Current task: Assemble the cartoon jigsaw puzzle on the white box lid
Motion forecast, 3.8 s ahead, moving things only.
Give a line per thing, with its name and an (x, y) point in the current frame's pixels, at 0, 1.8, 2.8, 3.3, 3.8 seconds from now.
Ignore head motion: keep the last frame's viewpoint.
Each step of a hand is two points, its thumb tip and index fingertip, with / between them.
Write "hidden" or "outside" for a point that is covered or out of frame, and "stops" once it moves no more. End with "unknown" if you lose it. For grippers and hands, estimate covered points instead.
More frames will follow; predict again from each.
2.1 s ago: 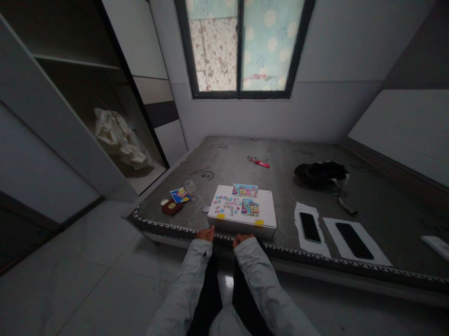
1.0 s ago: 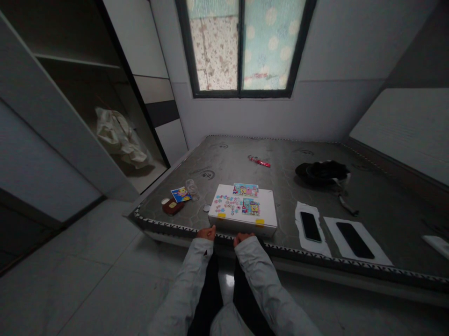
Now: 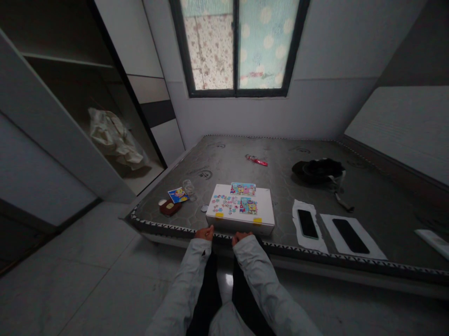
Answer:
right hand: (234, 238)/(236, 241) (234, 238)/(236, 241) (234, 238)/(236, 241) (236, 237)/(237, 240) (235, 227)/(238, 227)

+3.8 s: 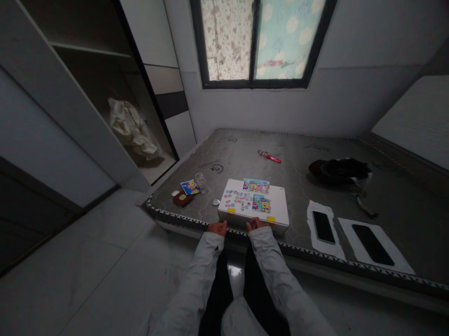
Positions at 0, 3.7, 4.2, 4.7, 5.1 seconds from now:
small pink jigsaw piece: hidden (271, 204) (271, 204) (282, 204) (275, 205)
left hand: (227, 224)/(223, 223) (220, 222)/(216, 232) stops
right hand: (247, 224)/(250, 224) (272, 202)/(272, 204) (271, 203)/(271, 205) (277, 201)/(277, 203) (273, 202)/(274, 204)

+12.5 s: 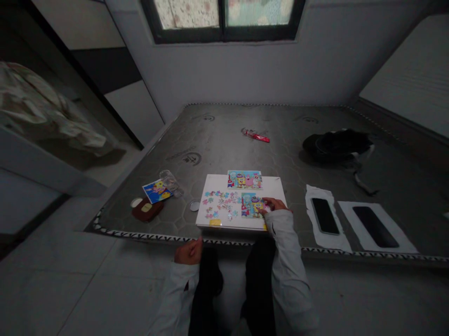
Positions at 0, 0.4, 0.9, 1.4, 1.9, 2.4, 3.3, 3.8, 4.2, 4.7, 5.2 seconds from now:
left hand: (201, 240)/(195, 258) (200, 240)/(193, 258) (205, 235)/(197, 254) (227, 211)/(219, 225) (257, 213)/(257, 206) (258, 211)/(257, 203) stops

